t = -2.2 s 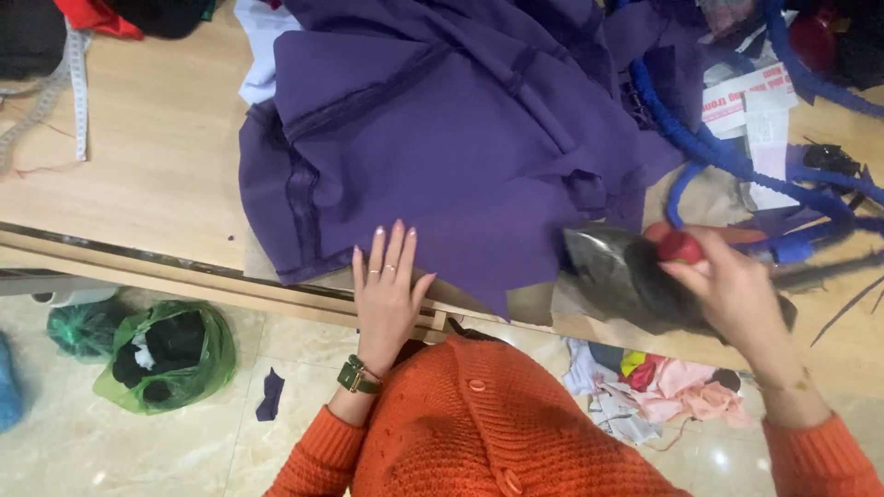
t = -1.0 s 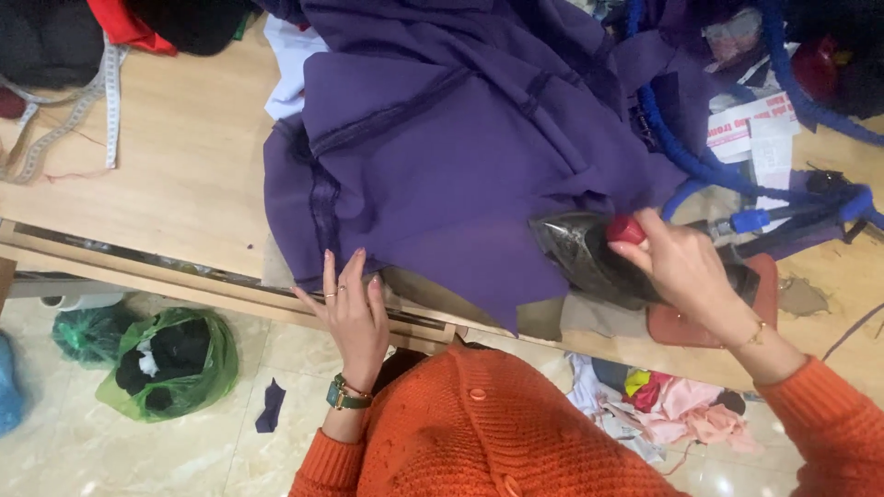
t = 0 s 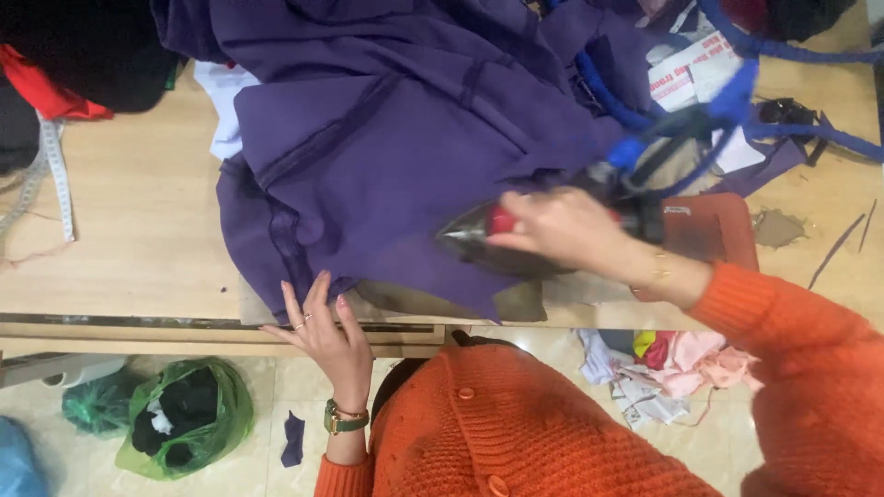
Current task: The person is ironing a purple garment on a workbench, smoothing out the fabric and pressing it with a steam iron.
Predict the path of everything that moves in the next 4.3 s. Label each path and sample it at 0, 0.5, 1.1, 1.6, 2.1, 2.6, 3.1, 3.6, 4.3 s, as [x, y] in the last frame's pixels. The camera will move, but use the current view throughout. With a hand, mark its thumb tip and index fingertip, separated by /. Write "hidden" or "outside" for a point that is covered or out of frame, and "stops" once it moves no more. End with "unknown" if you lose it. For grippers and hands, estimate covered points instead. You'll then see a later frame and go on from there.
steam iron with red handle: [541, 235] [558, 229] [673, 261] [705, 262] stops
irregular purple fabric scrap: [449, 262] [449, 262] [449, 262] [495, 240] [652, 93] [613, 74] stops
left hand: [339, 299]/[329, 276] [364, 286]/[356, 268] [378, 260]/[368, 249] [436, 265]/[435, 267] [463, 277]/[444, 235] [356, 236]/[344, 229] [275, 277]/[274, 282] [289, 296]/[275, 286] [430, 292]/[418, 254]
right hand: [492, 249]/[512, 219] [522, 225]/[544, 205] [660, 231]/[665, 232] [643, 242]/[654, 203] [718, 100]/[704, 52] [599, 173]/[610, 167] [553, 174]/[566, 166] [553, 199]/[567, 192] [640, 106]/[659, 109]

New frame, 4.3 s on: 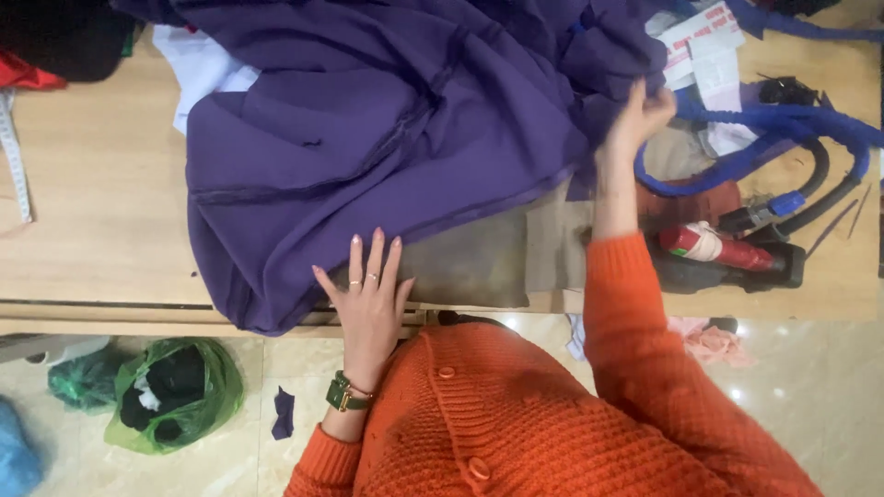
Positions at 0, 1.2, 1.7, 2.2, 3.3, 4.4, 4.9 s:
steam iron with red handle: [704, 255] [704, 255] [704, 255] [704, 255] [523, 235] [481, 233] [635, 241]
irregular purple fabric scrap: [615, 58] [467, 254] [493, 279] [472, 233] [429, 235] stops
left hand: [412, 279]/[399, 240] [412, 258]/[421, 249] [444, 321]/[457, 316] [397, 222]/[379, 191] [386, 282]/[352, 248] [342, 262]/[325, 246] [376, 242]/[362, 226]
right hand: [638, 82]/[658, 85] [516, 209]/[530, 190] [521, 229]/[531, 203] [546, 164]/[558, 140] [482, 248]/[497, 215] [448, 251]/[474, 218] [634, 212]/[629, 204]

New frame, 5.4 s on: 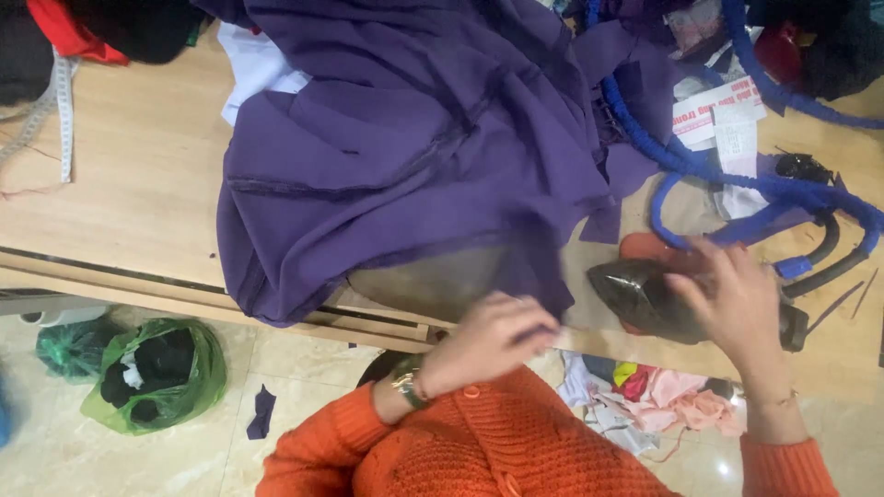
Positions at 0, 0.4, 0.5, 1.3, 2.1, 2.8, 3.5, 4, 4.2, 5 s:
large purple garment: [414, 135] [414, 135] [414, 135] [396, 161] [430, 118] [441, 136] [427, 157] stops
irregular purple fabric scrap: [536, 269] [637, 185] [663, 147] [626, 106] [626, 106] [626, 106] [626, 106] [626, 106] [626, 106] [495, 291]
left hand: [549, 337]/[554, 331] [459, 318]/[468, 306] [416, 307]/[423, 296] [285, 291]/[312, 273] [245, 194]/[274, 158] [345, 261]/[328, 249] [414, 280]/[386, 248] [466, 289]/[452, 237] [500, 296]/[493, 242] [437, 260]/[479, 256]
right hand: [668, 282]/[681, 253] [728, 172]/[690, 143] [745, 149]/[730, 105] [424, 215]/[364, 255] [678, 146]/[612, 124] [643, 182]/[600, 176] [599, 234]/[587, 237] [648, 182]/[676, 179] [696, 121]/[728, 120] [529, 330]/[524, 290]

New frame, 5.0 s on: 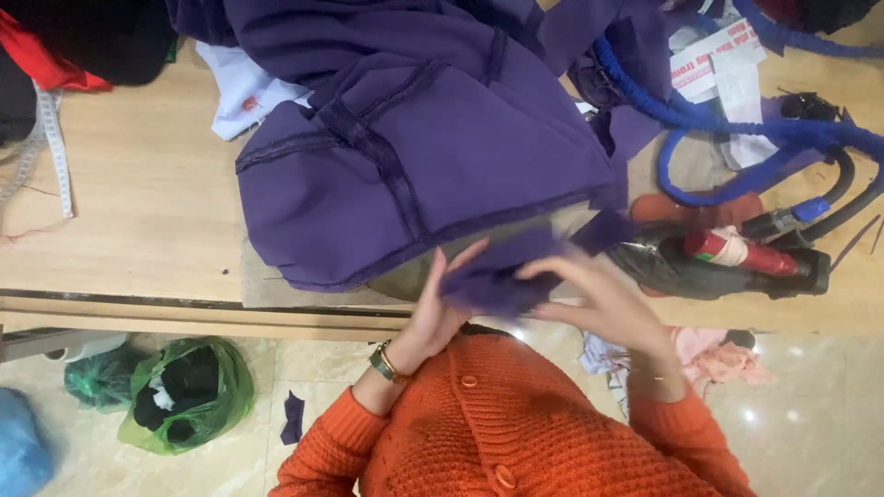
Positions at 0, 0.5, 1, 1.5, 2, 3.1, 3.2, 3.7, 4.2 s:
irregular purple fabric scrap: [504, 273] [474, 296] [480, 320] [504, 334] [592, 303] [514, 132] [488, 165] [488, 219] [475, 231]
left hand: [442, 249]/[483, 240] [455, 265]/[466, 252] [482, 298]/[489, 272] [476, 283]/[509, 293] [535, 298]/[526, 236] [364, 177]/[412, 168] [407, 228]/[432, 226] [494, 304]/[483, 257] [502, 279]/[472, 227]
right hand: [543, 307]/[533, 268] [483, 294]/[484, 234] [490, 333]/[491, 286] [513, 314]/[500, 315] [641, 244]/[637, 259] [692, 81]/[678, 84] [630, 150]/[604, 143] [568, 224]/[547, 205] [574, 238]/[593, 200]

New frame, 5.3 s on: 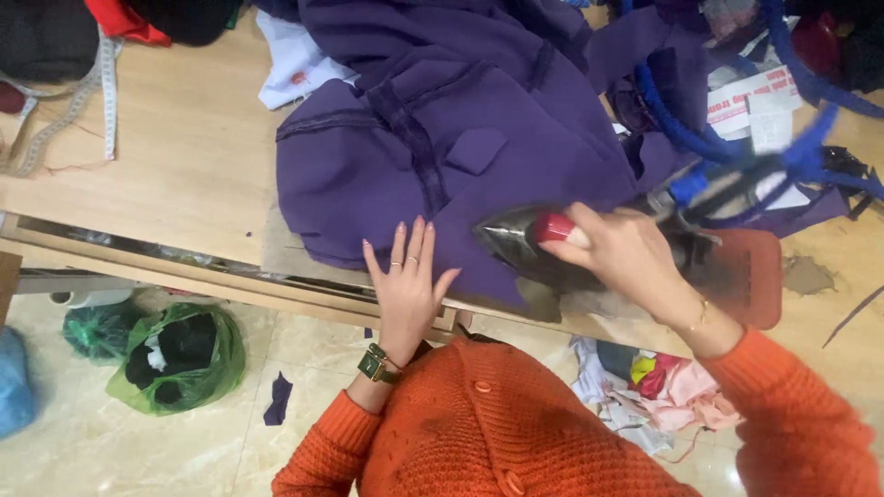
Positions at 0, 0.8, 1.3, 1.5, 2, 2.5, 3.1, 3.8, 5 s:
steam iron with red handle: [594, 248] [507, 247] [517, 250] [524, 250] [526, 233] [533, 231] [538, 238] [569, 234] [719, 295]
left hand: [462, 269]/[433, 226] [354, 253]/[354, 242] [340, 246]/[346, 232] [419, 211]/[440, 192] [412, 162]/[431, 162] [410, 155]/[429, 158] [408, 164]/[427, 160] [450, 159]/[460, 143] unknown
right hand: [551, 254]/[575, 225] [463, 270]/[488, 238] [476, 274]/[503, 237] [485, 274]/[512, 235] [483, 241]/[518, 213] [491, 232]/[525, 207] [494, 256]/[522, 224] [524, 244]/[551, 214] [712, 262]/[716, 238]

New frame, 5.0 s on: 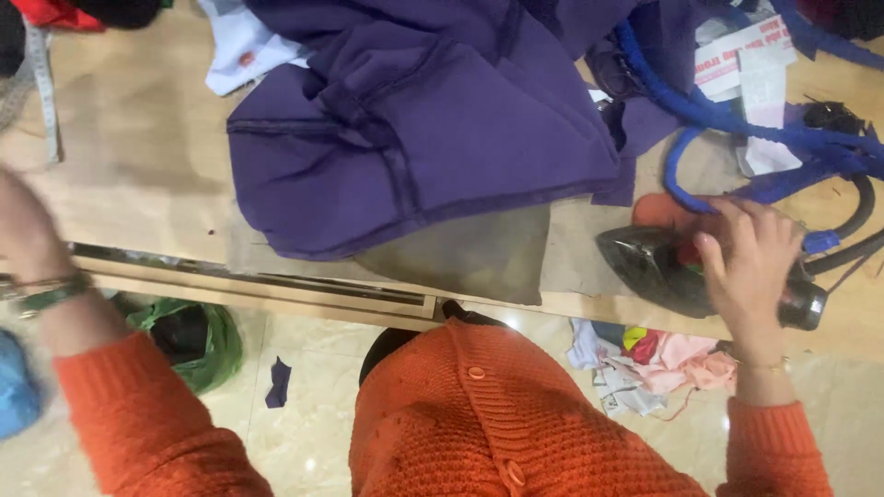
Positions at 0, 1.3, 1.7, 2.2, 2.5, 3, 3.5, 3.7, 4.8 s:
large purple garment: [428, 121] [424, 96] [427, 84] [435, 62] [444, 45] [448, 33] [437, 63] [443, 97] [441, 108]
right hand: [701, 237]/[706, 212] [449, 194]/[443, 184] [511, 133]/[507, 139] [579, 49]/[576, 43] [600, 31]/[593, 28] [592, 27]/[587, 8] [623, 124]/[603, 105] [596, 171]/[579, 151] [508, 229]/[510, 184]

